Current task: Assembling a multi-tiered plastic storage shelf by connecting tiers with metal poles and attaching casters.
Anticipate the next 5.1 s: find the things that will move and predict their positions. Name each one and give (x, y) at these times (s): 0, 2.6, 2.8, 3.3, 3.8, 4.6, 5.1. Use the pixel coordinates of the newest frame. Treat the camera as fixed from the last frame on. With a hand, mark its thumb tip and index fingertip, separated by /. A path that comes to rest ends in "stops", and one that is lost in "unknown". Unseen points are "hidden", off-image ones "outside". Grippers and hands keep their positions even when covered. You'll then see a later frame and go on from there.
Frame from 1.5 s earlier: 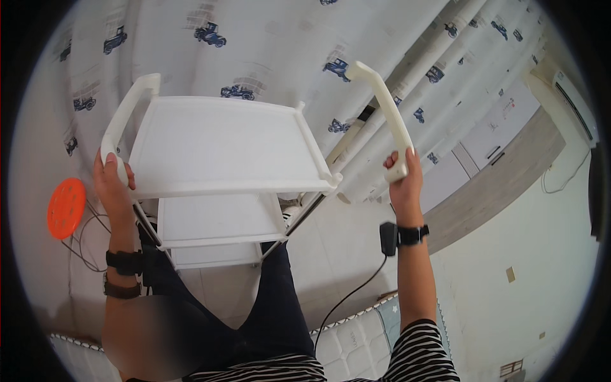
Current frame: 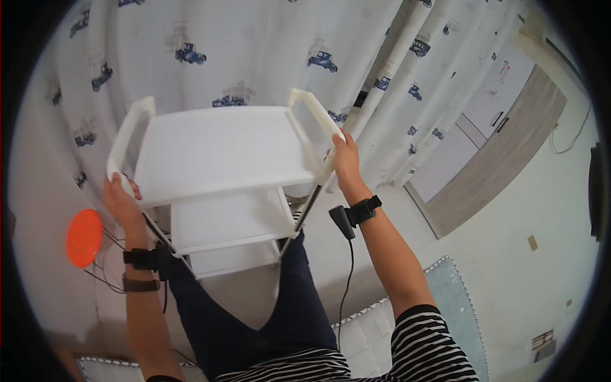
left hand: (115, 174)/(124, 174) (240, 353)/(234, 351) (215, 363)/(196, 361) (210, 355)/(190, 362) (236, 290)/(227, 287) (369, 192)/(363, 193) (412, 168)/(407, 168)

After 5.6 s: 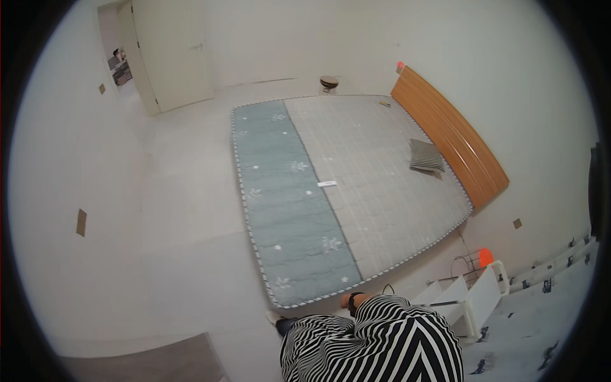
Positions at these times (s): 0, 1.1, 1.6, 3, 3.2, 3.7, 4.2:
left hand: outside (140, 266)/(140, 270) (151, 222)/(152, 229) (142, 115)/(142, 118) (136, 111)/(136, 111) (128, 112)/(127, 115) (111, 123)/(110, 125)
right hand: (341, 305)/(343, 305) (243, 245)/(248, 245) (202, 133)/(203, 136) (176, 85)/(177, 86) (182, 104)/(185, 105) (160, 97)/(160, 97) (128, 92)/(130, 94)

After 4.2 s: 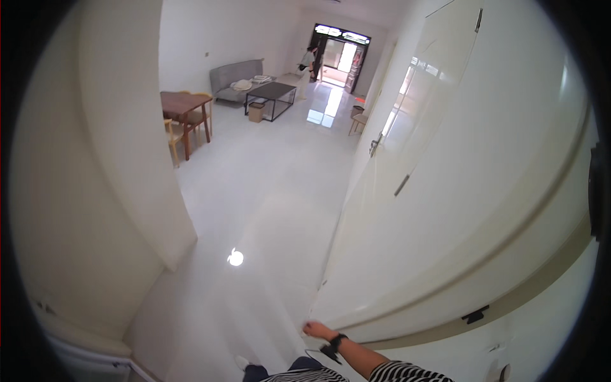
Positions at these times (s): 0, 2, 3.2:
left hand: outside (237, 152)/(237, 156) (271, 103)/(270, 105)
right hand: (301, 329)/(304, 330) (302, 132)/(301, 134) (311, 103)/(311, 105)

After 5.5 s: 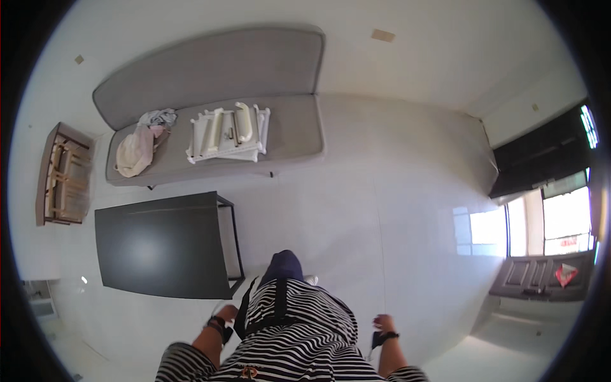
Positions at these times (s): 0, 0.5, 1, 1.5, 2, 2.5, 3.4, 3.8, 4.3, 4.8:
stack of white plastic shelf trays: (228, 136) (228, 136) (228, 136) (219, 145) (217, 142) (217, 140) (232, 146) stops
left hand: (237, 320)/(235, 317) (239, 222)/(241, 224) (295, 225)/(283, 230) (311, 202)/(301, 224) unknown
right hand: (376, 317)/(375, 316) (357, 188)/(358, 191) (292, 154)/(296, 156) (263, 141)/(263, 151) (254, 136)/(255, 146) (247, 134)/(247, 150) (358, 76)/(357, 72) (280, 117)/(275, 112) (298, 119)/(292, 125) (301, 116)/(300, 121)

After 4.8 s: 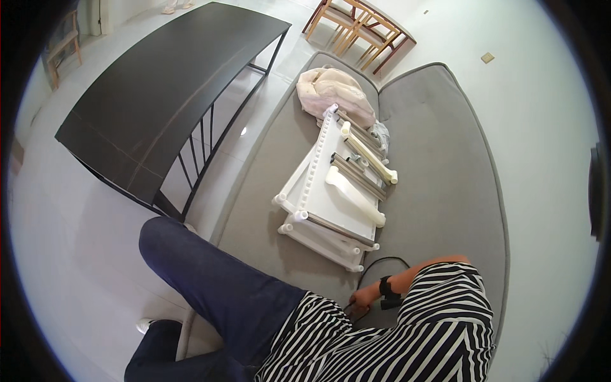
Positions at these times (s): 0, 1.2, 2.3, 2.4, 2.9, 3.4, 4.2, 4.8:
left hand: outside (166, 305)/(156, 296) (163, 311)/(152, 297) unknown
right hand: (357, 312)/(349, 312) (327, 287)/(326, 284) (310, 281)/(316, 282) (310, 281)/(316, 285) (311, 282)/(316, 284) (309, 281)/(315, 285) (310, 282)/(316, 284) (317, 274)/(313, 274)

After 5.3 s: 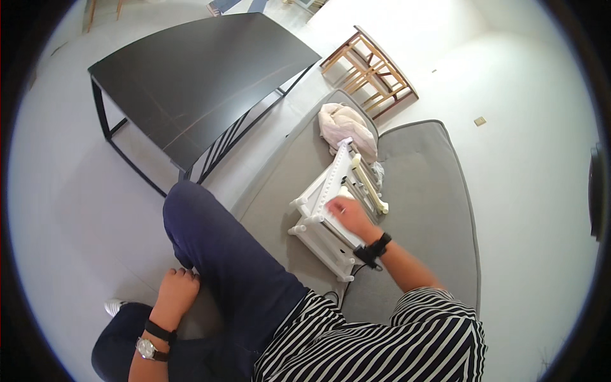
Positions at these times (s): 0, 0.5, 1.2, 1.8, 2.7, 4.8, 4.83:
cream plastic shelf handle: (347, 195) (355, 210) (212, 107) (192, 88) (186, 70) stops
bunch of metal poles: (361, 196) (361, 196) (361, 196) (361, 196) (361, 196) (366, 177) (368, 177)
left hand: (192, 285)/(191, 281) (190, 288)/(183, 282) (175, 289)/(165, 282) (179, 289)/(168, 281) (172, 292)/(160, 282) (156, 291)/(147, 279) (157, 289)/(148, 277)
right hand: (328, 210)/(329, 209) (352, 218)/(358, 209) (219, 115)/(209, 107) (195, 90)/(187, 82) (344, 156)/(347, 151) (351, 195)/(356, 185) (354, 195)/(359, 185)

